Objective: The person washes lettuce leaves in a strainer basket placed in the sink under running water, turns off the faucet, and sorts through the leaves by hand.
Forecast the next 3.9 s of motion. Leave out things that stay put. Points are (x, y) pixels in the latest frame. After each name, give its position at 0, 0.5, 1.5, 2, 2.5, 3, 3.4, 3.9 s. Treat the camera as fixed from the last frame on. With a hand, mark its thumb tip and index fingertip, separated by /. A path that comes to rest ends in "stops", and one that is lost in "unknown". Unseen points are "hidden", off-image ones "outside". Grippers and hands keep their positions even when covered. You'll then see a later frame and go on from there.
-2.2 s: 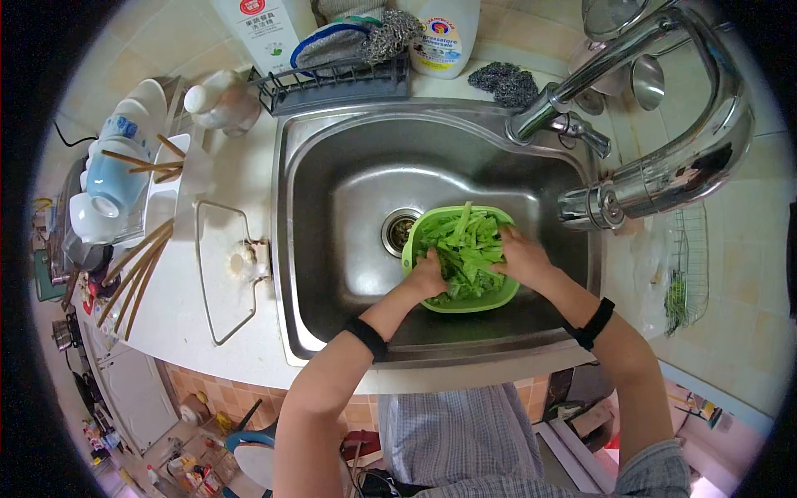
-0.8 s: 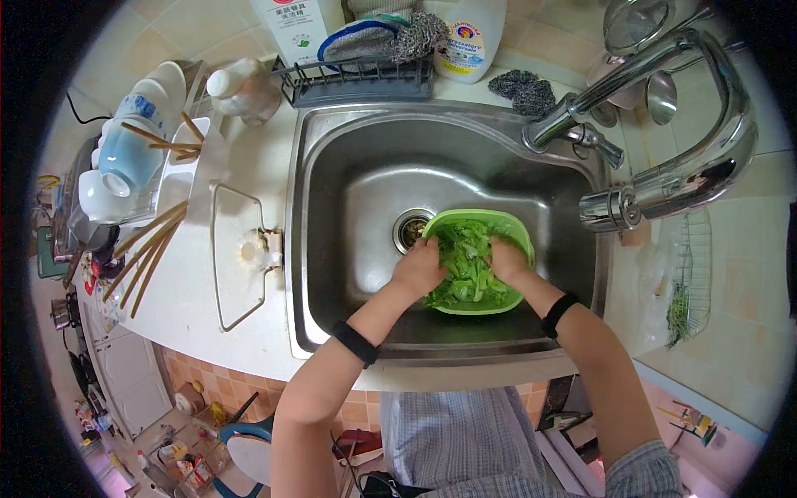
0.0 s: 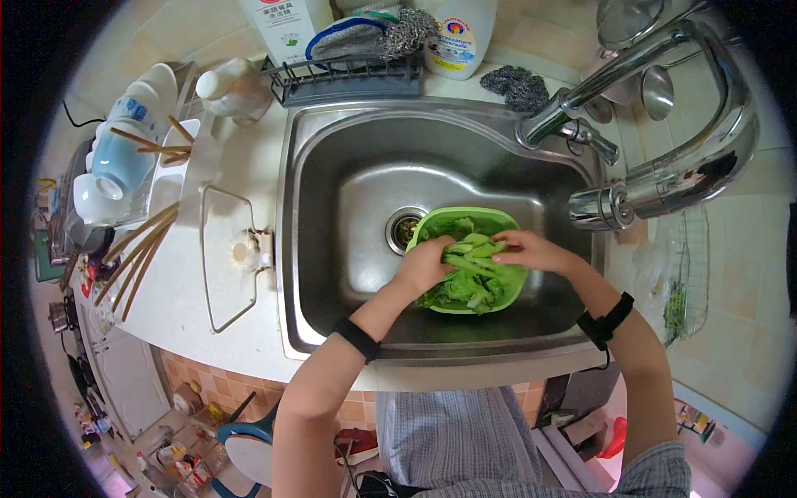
left hand: (452, 267)/(452, 242) (450, 277)/(445, 249) (475, 252)/(477, 264) (462, 250)/(466, 250) (446, 264)/(441, 235) (455, 287)/(449, 230) (445, 296)/(451, 237) (452, 282)/(464, 232)
right hand: (496, 261)/(493, 248) (490, 252)/(488, 244) (515, 238)/(504, 237) (509, 237)/(504, 237) (502, 253)/(497, 234) (456, 293)/(466, 237) (470, 270)/(470, 255) (485, 277)/(489, 227)

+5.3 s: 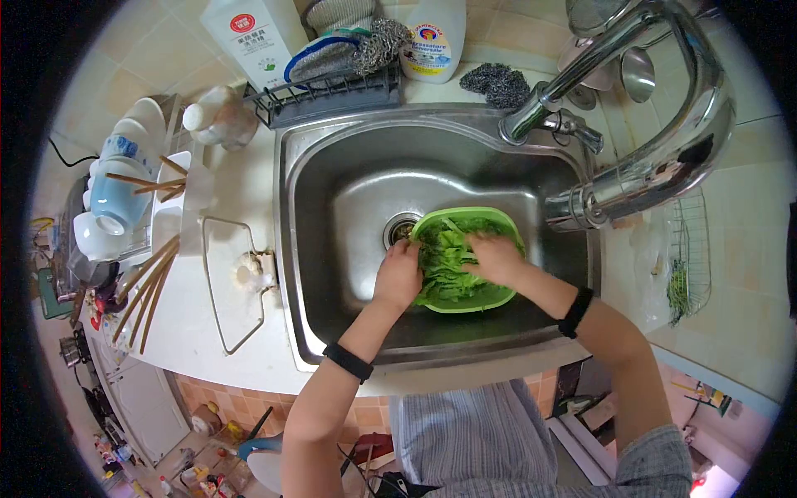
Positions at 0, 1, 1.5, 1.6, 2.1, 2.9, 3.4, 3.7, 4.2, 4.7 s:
left hand: (416, 270)/(417, 243) (406, 293)/(397, 264) (388, 304)/(384, 286) (388, 304)/(384, 285) (395, 306)/(387, 287) (440, 299)/(430, 275) (436, 285)/(437, 281) (439, 278)/(443, 277) (448, 269)/(449, 267) (424, 277)/(423, 279)
right hand: (472, 265)/(474, 243) (459, 289)/(453, 228) (460, 277)/(458, 249) (466, 282)/(463, 264) (466, 267)/(465, 235) (457, 296)/(447, 279) (478, 264)/(464, 264) (471, 269)/(467, 268) (467, 264)/(478, 272) (458, 283)/(474, 290)

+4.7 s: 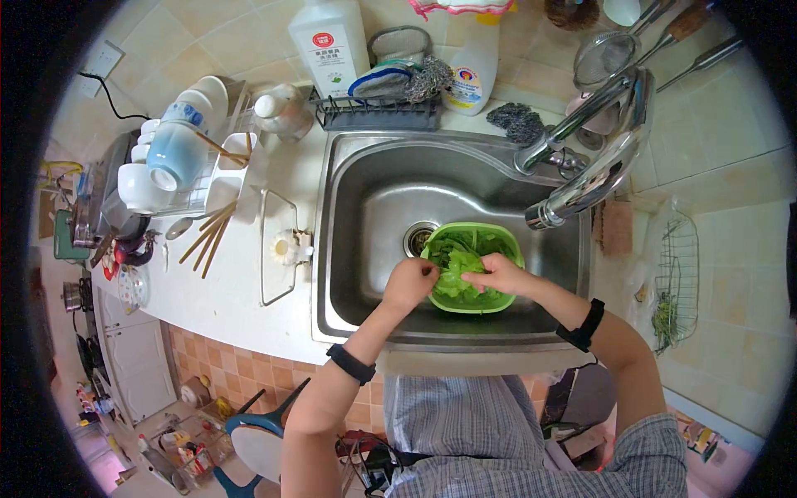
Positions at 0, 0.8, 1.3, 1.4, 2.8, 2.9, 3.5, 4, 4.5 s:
bunch of lettuce leaves: (463, 271) (460, 274) (465, 271) (467, 270) (459, 272) (459, 272) (449, 277) (440, 279) (449, 280)
small torn lettuce scrap: hidden hidden hidden hidden hidden hidden hidden (342, 321) (267, 367)
left hand: (437, 270)/(436, 272) (441, 277)/(446, 269) (444, 275)/(446, 270) (449, 276)/(451, 271) (431, 267)/(430, 267) (433, 273)/(436, 273) (440, 282)/(440, 278) (332, 323)/(331, 319) (266, 368)/(268, 375)
right hand: (464, 278)/(476, 286) (474, 277)/(469, 277) (474, 269)/(479, 274) (476, 269)/(479, 271) (463, 269)/(468, 269) (467, 264)/(470, 264) (460, 266)/(461, 266) (463, 276)/(471, 255) (493, 265)/(496, 252)

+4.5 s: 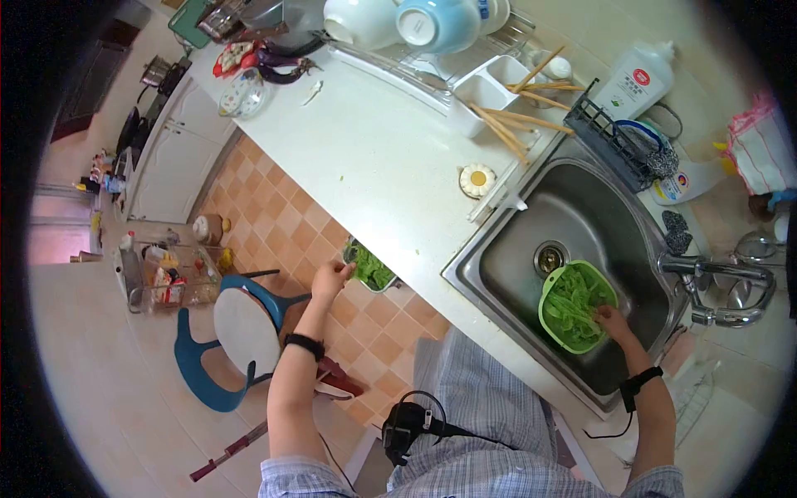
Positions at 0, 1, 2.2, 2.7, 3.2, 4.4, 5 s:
bunch of lettuce leaves: (574, 306) (580, 300) (622, 322) (622, 322) (622, 322) (583, 306) (619, 314)
left hand: (353, 266)/(345, 272) (360, 268)/(352, 272) (631, 282)/(609, 291) (613, 289)/(604, 288) (568, 278)/(562, 275) (571, 293)/(572, 282) (592, 309)/(601, 294)
right hand: (595, 317)/(599, 308) (557, 316)/(584, 291) (694, 293)/(686, 295) (695, 295)/(688, 295) (696, 296)/(689, 298) (591, 302)/(590, 300) (621, 318)/(615, 314)

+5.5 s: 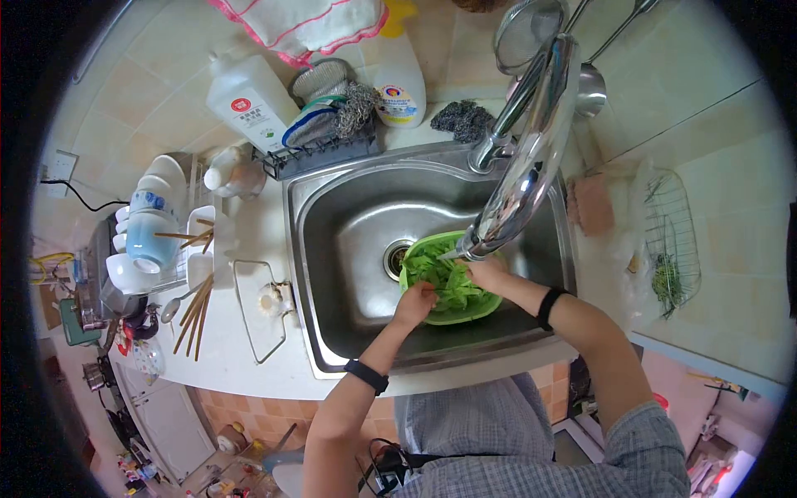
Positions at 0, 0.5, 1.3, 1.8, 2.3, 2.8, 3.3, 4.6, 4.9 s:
lettuce stem piece: hidden (445, 284) (322, 365) (290, 409) hidden hidden hidden hidden hidden
chrome faucet handle: (526, 155) (526, 155) (526, 155) (526, 155) (526, 155) (541, 164) hidden (541, 158) (541, 158)
left hand: (433, 296)/(432, 289) (447, 291)/(441, 275) (307, 371)/(310, 366) (285, 410)/(287, 410) (341, 412)/(346, 415) (397, 324)/(395, 314) (435, 298)/(443, 253) (452, 301)/(447, 250) (448, 303)/(444, 257)
right hand: (471, 273)/(464, 262) (463, 284)/(461, 274) (454, 284)/(449, 264) (449, 293)/(448, 260) (509, 203)/(508, 195) (524, 192)/(534, 180) (475, 284)/(469, 255) (486, 281)/(473, 255) (469, 290)/(466, 268)

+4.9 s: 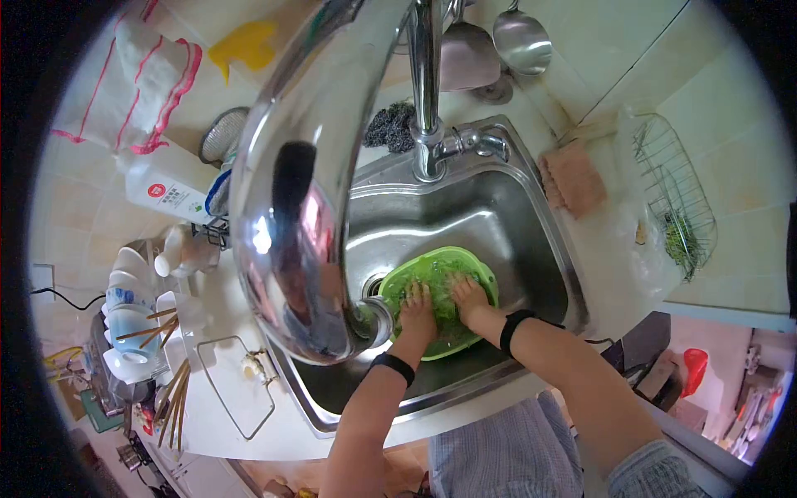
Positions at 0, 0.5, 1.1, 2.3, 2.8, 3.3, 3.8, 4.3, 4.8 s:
green plastic strainer basket: (437, 303) (437, 303) (437, 303) (413, 313) (426, 317) (457, 299) (448, 321) (450, 331) (454, 332)
bunch of lettuce leaves: (440, 300) (446, 301) (450, 334) (439, 306) (455, 302) (478, 297) (473, 311) (497, 309) (480, 328)
left hand: (440, 330)/(423, 282) (443, 340)/(428, 292) (437, 331)/(426, 290) (436, 352)/(418, 302) unknown
right hand: (460, 311)/(452, 287) (479, 284)/(470, 272) (463, 292)/(455, 282) (448, 294)/(458, 299) (462, 298)/(477, 302) (517, 265)/(510, 243) (513, 280)/(507, 244) (503, 284)/(488, 221) (518, 275)/(502, 235)

